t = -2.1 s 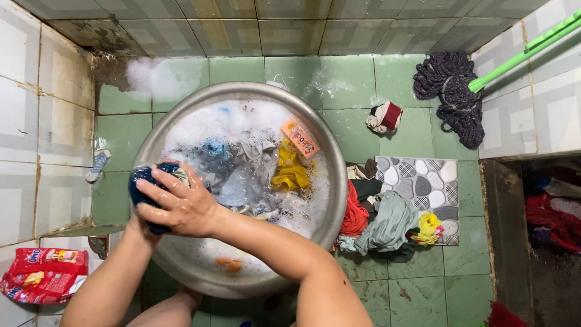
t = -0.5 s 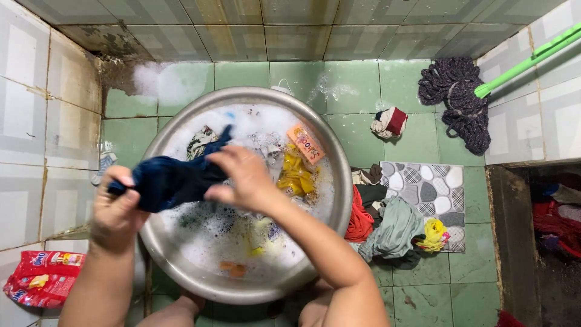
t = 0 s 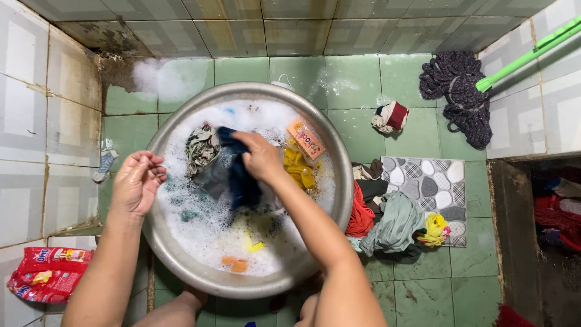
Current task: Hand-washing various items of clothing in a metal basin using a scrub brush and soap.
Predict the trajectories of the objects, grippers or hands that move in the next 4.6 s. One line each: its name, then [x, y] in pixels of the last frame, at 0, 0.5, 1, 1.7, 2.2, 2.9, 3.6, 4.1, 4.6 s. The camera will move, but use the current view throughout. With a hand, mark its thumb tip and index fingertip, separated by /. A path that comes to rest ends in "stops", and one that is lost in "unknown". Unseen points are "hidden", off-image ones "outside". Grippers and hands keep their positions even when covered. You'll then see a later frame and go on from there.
dark blue garment: [240, 173] [268, 190] [178, 160] hidden hidden [400, 196] [388, 155] stops
black and cream patterned cloth: [202, 148] [202, 148] [202, 148] [202, 148] [202, 148] [202, 148] [196, 171] [188, 168] [265, 190]
left hand: [143, 157]/[147, 153] [171, 167]/[177, 167] [164, 164]/[184, 155] [169, 177]/[183, 169] [179, 182]/[187, 180] [203, 180]/[201, 166] [191, 200]/[190, 196] [155, 188]/[163, 172] [195, 174]/[201, 175]
right hand: [249, 156]/[233, 138] [270, 170]/[273, 165] [188, 160]/[189, 147] [149, 231]/[158, 217] [162, 229]/[177, 215] [356, 179]/[368, 166] [255, 175]/[255, 167] [231, 183]/[222, 162] [265, 204]/[260, 197]

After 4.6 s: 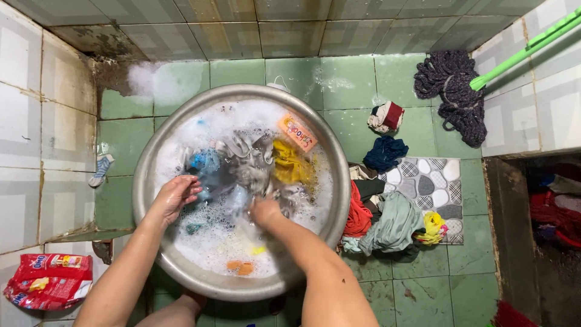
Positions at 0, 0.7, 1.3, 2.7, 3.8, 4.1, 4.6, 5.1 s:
black and cream patterned cloth: [259, 195] [173, 195] hidden [231, 203] [178, 181] [170, 179] [172, 178] [176, 175]
left hand: [189, 178]/[195, 180] [151, 166]/[188, 160] [159, 176]/[183, 178] [213, 237]/[220, 226] [155, 164]/[188, 160] [145, 161]/[179, 142] [154, 169]/[166, 146] [159, 178]/[181, 171]
right hand: [261, 207]/[256, 200] [158, 203]/[164, 189] [155, 226]/[163, 212] [250, 213]/[251, 212] [184, 163]/[191, 167] [164, 196]/[164, 169] [147, 221]/[136, 200] [147, 217]/[148, 204]

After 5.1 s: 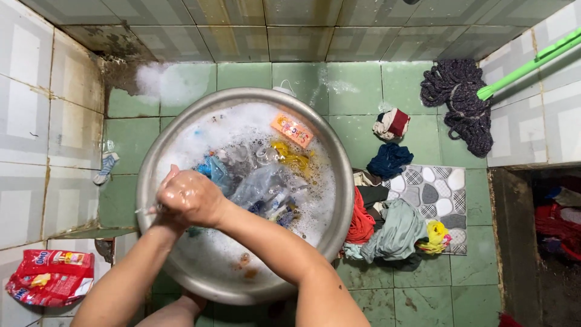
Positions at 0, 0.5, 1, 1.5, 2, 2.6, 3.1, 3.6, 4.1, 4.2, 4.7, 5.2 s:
black and cream patterned cloth: [192, 168] [196, 165] [243, 153] [231, 172] [169, 183] hidden hidden [423, 211] [414, 190] stops
mustard yellow garment: [291, 155] [291, 155] [291, 155] [291, 155] [291, 155] [291, 155] [291, 155] [291, 155] [287, 194] [277, 198] [182, 198] [175, 188]
left hand: [169, 171]/[191, 166] [177, 175]/[200, 167] [171, 162]/[182, 162] [188, 169]/[198, 172] [151, 163]/[186, 148] [173, 174]/[189, 178] [183, 166]/[182, 166] [185, 170]/[185, 171] [201, 180]/[201, 181] [202, 183]/[203, 183] [202, 186]/[210, 188] [193, 193]/[211, 187]
right hand: [157, 208]/[159, 196] [178, 166]/[185, 163] [255, 154]/[257, 141] [224, 181]/[228, 171] [162, 219]/[155, 193] [162, 213]/[178, 205] [327, 148]/[328, 153] [330, 161]/[330, 158] [233, 207]/[240, 200] [215, 202]/[226, 202] [173, 213]/[190, 224] [148, 244]/[138, 228]

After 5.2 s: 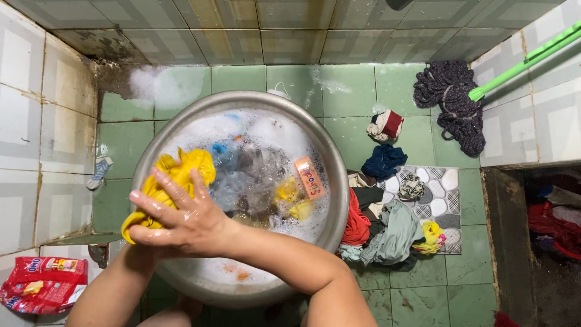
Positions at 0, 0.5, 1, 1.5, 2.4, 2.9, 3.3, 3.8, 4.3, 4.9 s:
mustard yellow garment: [172, 188] [179, 190] [202, 155] [227, 167] [252, 205] [254, 192] [194, 170] [191, 165] [231, 178] [248, 175]
white and blue sock: hidden [196, 238] [255, 152] [293, 165] stops
left hand: [191, 195]/[209, 189] [165, 174]/[186, 176] [138, 164]/[141, 160] [164, 173]/[161, 167] [228, 230]/[231, 217] [222, 192]/[219, 195] [192, 154]/[214, 156] [172, 153]/[204, 150] [211, 177]/[204, 170] [185, 131]/[181, 122]
right hand: [146, 245]/[137, 230] [167, 217]/[175, 205] [281, 130]/[281, 126] [287, 130]/[287, 134] [257, 209]/[258, 194] [261, 148]/[262, 151] [228, 134]/[224, 137] [182, 194]/[186, 177] [245, 178]/[256, 166] [257, 178]/[260, 164]

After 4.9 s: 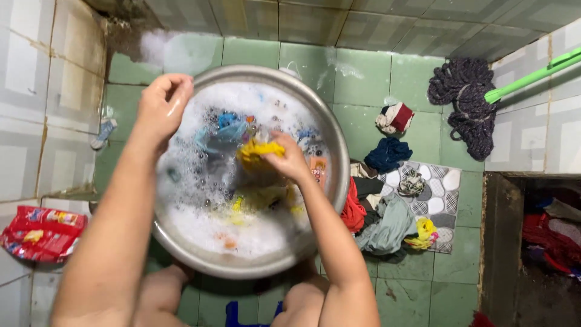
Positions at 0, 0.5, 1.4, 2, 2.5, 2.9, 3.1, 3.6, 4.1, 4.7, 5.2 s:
mustard yellow garment: [259, 151] [237, 146] [206, 176] [226, 180] [253, 160] [269, 165] [280, 171] [241, 157] [213, 174] [219, 183] [216, 149]
left hand: [199, 99]/[196, 88] [195, 148]/[211, 140] [190, 156]/[212, 137] [213, 154]/[225, 161] [187, 149]/[190, 147] [204, 150]/[210, 149] [202, 150]/[208, 149] [195, 152]/[209, 147] [181, 155]/[215, 135] [200, 169]/[222, 169] [139, 147]/[165, 140]
right hand: [266, 155]/[269, 143] [259, 134]/[251, 126] [196, 205]/[171, 190] [213, 175]/[222, 174] [280, 165]/[276, 146] [287, 193]/[277, 176] [286, 185]/[285, 176] [248, 156]/[249, 149] [213, 174]/[220, 141] [206, 190]/[222, 187] [305, 128]/[296, 134]

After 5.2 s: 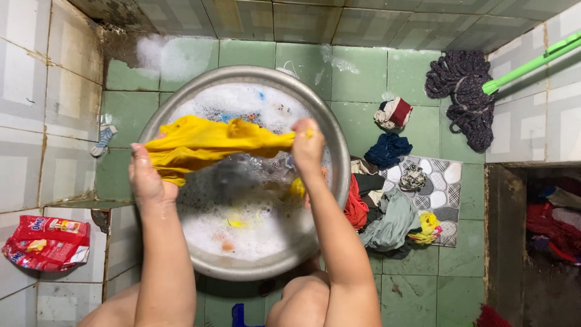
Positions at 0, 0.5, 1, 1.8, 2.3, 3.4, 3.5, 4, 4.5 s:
mustard yellow garment: [213, 144] [217, 131] [249, 146] [248, 138] [264, 139] [246, 145] [248, 147] [247, 154] [240, 161]
orange scrub brush: [319, 178] [319, 178] [319, 178] [319, 178] [319, 178] [319, 178] [319, 178] [316, 181] [250, 87]
left hand: [138, 144]/[162, 136] [133, 149]/[135, 142] [207, 170]/[203, 144] [175, 147]/[175, 141] [231, 181]/[231, 167] [195, 146]/[195, 134] [203, 152]/[206, 142] [201, 164]/[205, 158] [206, 170]/[213, 168]
right hand: [301, 120]/[292, 127] [315, 120]/[305, 111] [256, 149]/[249, 136] [318, 140]/[287, 112] [265, 162]/[240, 144] [295, 143]/[308, 133] [295, 165]/[313, 148] [300, 178]/[321, 160] [254, 119]/[263, 80]

